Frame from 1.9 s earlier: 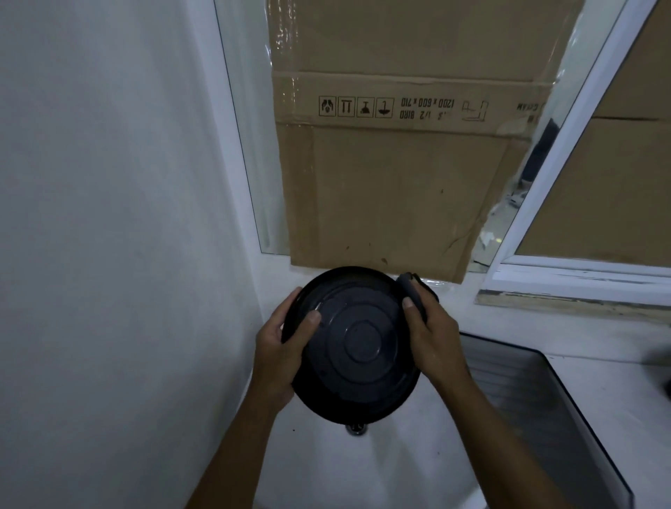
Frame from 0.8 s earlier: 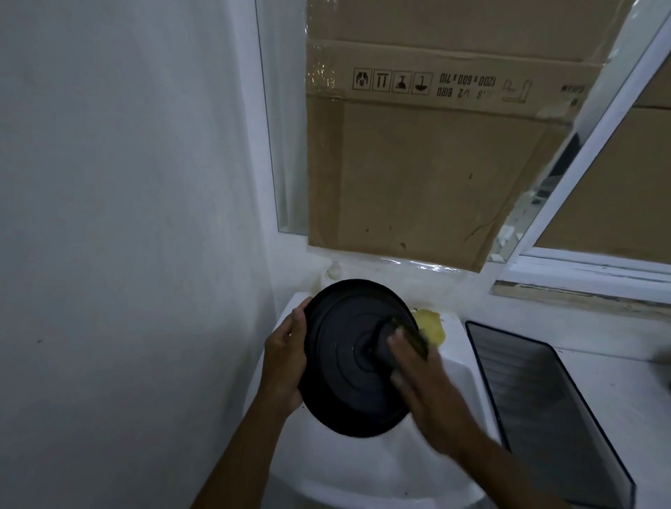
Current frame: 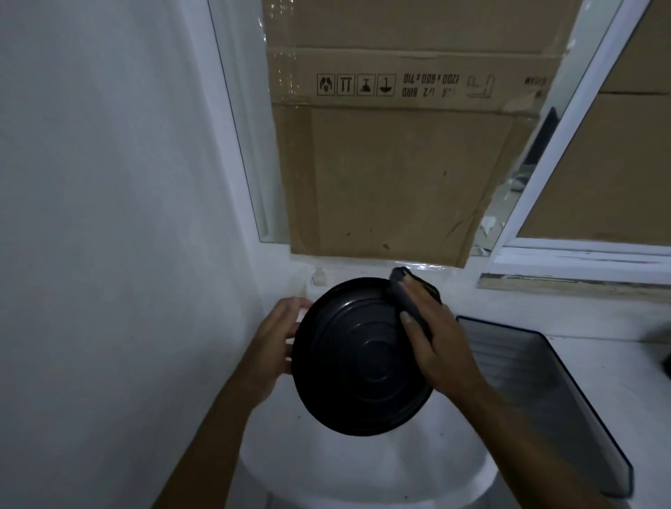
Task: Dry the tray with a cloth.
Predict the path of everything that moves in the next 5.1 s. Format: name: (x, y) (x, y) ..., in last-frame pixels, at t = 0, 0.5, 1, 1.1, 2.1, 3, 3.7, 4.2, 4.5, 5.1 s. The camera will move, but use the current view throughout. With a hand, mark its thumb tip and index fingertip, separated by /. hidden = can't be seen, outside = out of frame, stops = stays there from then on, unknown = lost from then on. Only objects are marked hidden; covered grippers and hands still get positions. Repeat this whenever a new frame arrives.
round black tray: (363, 357) (343, 330) (356, 344) (357, 344) (361, 335) (340, 344) (338, 332) (342, 335) (350, 345) (357, 358)
dark grey cloth with yellow trim: (413, 295) (409, 302) (385, 279) (385, 276) (417, 285) (378, 339) (392, 323) (350, 365) (417, 325) (410, 344)
left hand: (301, 299)/(319, 305) (273, 299)/(298, 301) (322, 269)/(334, 303) (319, 275)/(332, 302) (297, 287)/(322, 313) (271, 309)/(292, 311) (268, 305)/(289, 305) (281, 298)/(302, 302) (289, 308)/(310, 314) (311, 342)/(306, 311)
right hand: (404, 313)/(401, 281) (403, 306)/(410, 277) (382, 305)/(371, 270) (382, 299)/(373, 264) (405, 298)/(406, 266) (377, 369)/(368, 332) (384, 346)/(385, 311) (350, 402)/(336, 365) (418, 311)/(404, 301) (418, 352)/(403, 328)

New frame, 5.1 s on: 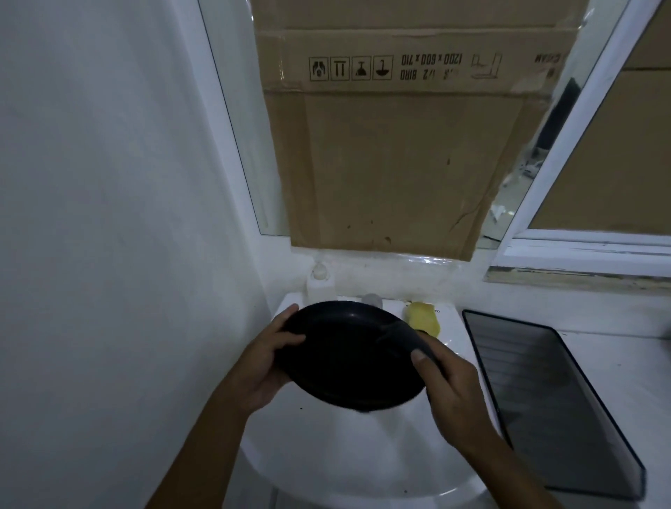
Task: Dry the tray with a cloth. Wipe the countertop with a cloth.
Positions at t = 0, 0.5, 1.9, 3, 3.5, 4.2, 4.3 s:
round black tray: (352, 355) (378, 359) (394, 373) (572, 410) (544, 400) (548, 396) (548, 396)
dark grey cloth with yellow trim: (406, 342) (360, 317) (444, 351) (613, 393) (578, 393) (642, 423) (658, 445)
left hand: (306, 337)/(304, 305) (320, 319)/(324, 297) (341, 332)/(347, 312) (522, 387)/(511, 354) (498, 385)/(492, 354) (559, 389)/(554, 387) (621, 419)/(615, 423)
right hand: (413, 350)/(398, 325) (341, 338)/(339, 307) (433, 370)/(437, 338) (604, 405)/(595, 387) (565, 400)/(561, 385) (645, 407)/(629, 407) outside/(645, 433)

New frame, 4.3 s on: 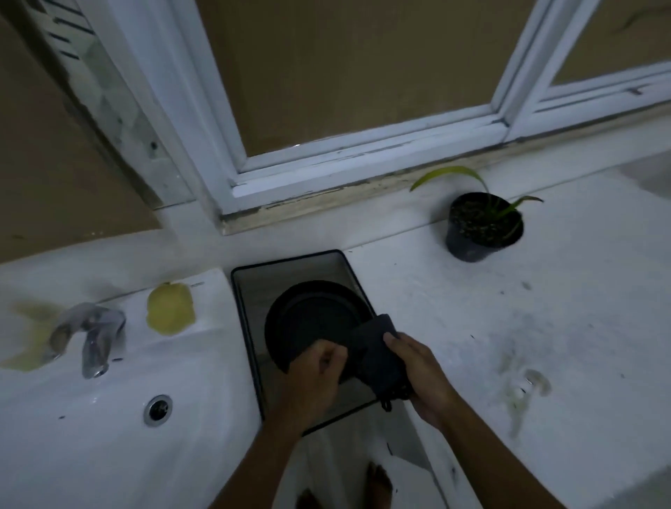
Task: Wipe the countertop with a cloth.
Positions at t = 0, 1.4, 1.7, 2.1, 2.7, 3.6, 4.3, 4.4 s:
dark grey cloth with yellow trim: (376, 356) (500, 451) (489, 436) (523, 431) (521, 353) (507, 396) (509, 476) (506, 471)
left hand: (344, 345)/(346, 348) (481, 428)/(467, 409) (472, 405)/(466, 375) (448, 373)/(445, 337) (449, 371)/(446, 334) (443, 352)/(445, 328) (438, 368)/(449, 349) (434, 366)/(442, 344)
right hand: (386, 334)/(372, 345) (535, 446)/(535, 447) (507, 455)/(517, 428) (496, 404)/(548, 416) (508, 363)/(508, 316) (484, 401)/(491, 374) (480, 467)/(506, 451) (475, 442)/(507, 444)

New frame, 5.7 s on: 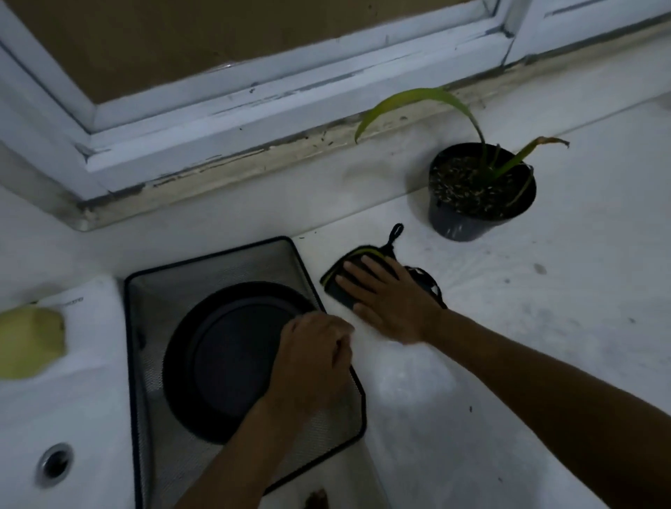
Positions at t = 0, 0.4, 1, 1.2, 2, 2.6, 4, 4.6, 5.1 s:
dark grey cloth with yellow trim: (377, 281) (544, 341) (529, 292) (492, 341) (591, 310) (547, 287) (405, 275) (381, 280) (479, 325)
black flower pot with green plant: (480, 191) (480, 191) (480, 191) (480, 191) (473, 188) (404, 212) (350, 209) (347, 204) (415, 227)
left hand: (342, 343)/(349, 334) (388, 330)/(390, 304) (445, 351)/(443, 319) (427, 283)/(430, 276) (448, 223)/(447, 210) (376, 251)/(378, 245) (319, 226)/(314, 178) (313, 224)/(311, 176) (389, 245)/(379, 200)
right hand: (360, 304)/(345, 277) (509, 331)/(527, 309) (492, 288)/(505, 260) (466, 365)/(456, 329) (557, 301)/(566, 275) (511, 282)/(522, 257) (392, 302)/(375, 278) (341, 293)/(328, 265) (441, 329)/(447, 299)

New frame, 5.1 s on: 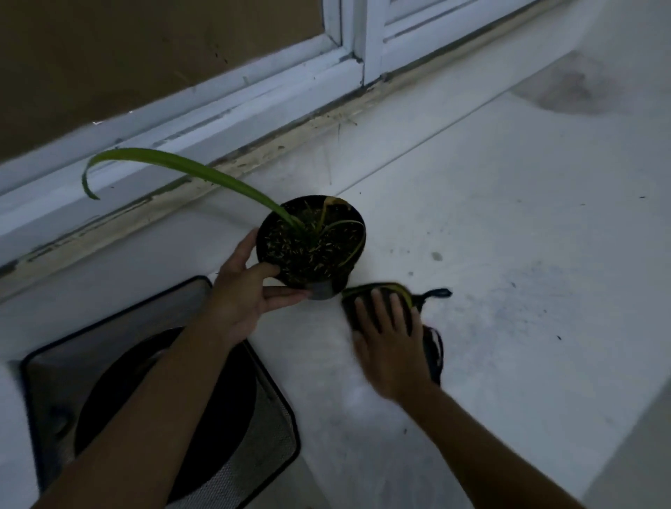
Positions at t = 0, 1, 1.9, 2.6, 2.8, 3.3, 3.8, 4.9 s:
dark grey cloth with yellow trim: (390, 320) (458, 383) (398, 354) (366, 359) (365, 359) (365, 345) (356, 320) (254, 293)
black flower pot with green plant: (311, 246) (353, 215) stops
left hand: (285, 269)/(271, 228) (344, 355)/(344, 322) (286, 369)/(294, 352) (348, 404)/(349, 381) (341, 404)/(347, 383) (331, 365)/(339, 356) (329, 309)/(324, 292) (260, 324)/(244, 301)
right hand: (358, 332)/(361, 302) (440, 409)/(430, 369) (363, 350)/(385, 323) (392, 411)/(392, 381) (388, 401)/(390, 376) (401, 364)/(395, 353) (386, 306)/(387, 285) (283, 309)/(270, 286)

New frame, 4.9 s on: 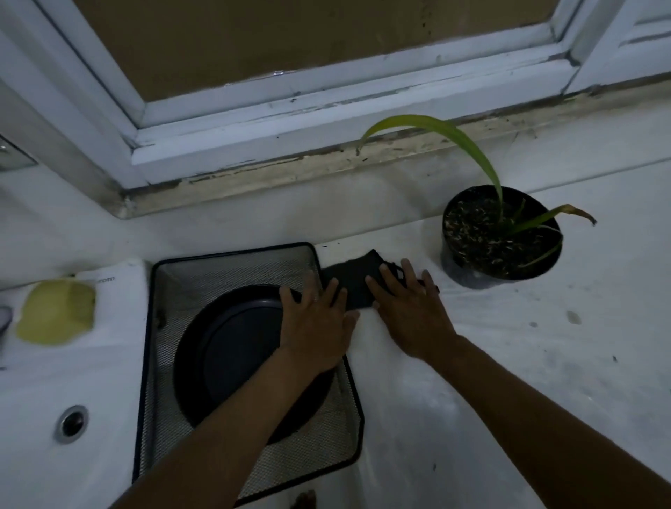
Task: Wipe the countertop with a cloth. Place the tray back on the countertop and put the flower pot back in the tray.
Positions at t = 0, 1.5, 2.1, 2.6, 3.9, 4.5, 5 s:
round black tray: (252, 363) (274, 364) (481, 389) (493, 394) (508, 396) stops
dark grey cloth with yellow trim: (356, 280) (355, 254) stops
black flower pot with green plant: (499, 237) (499, 237) (499, 237) (499, 237) (511, 231) (519, 372) (511, 393)
left hand: (355, 314)/(343, 284) (216, 375)/(223, 339) (437, 425)/(416, 386) (459, 436)/(433, 398) (552, 280)/(496, 189) (549, 449)/(517, 358) (511, 454)/(482, 378)
right hand: (379, 307)/(372, 278) (338, 416)/(344, 370) (563, 432)/(547, 389) (571, 424)/(548, 386) (542, 289)/(554, 196) (562, 454)/(580, 325) (558, 456)/(579, 353)

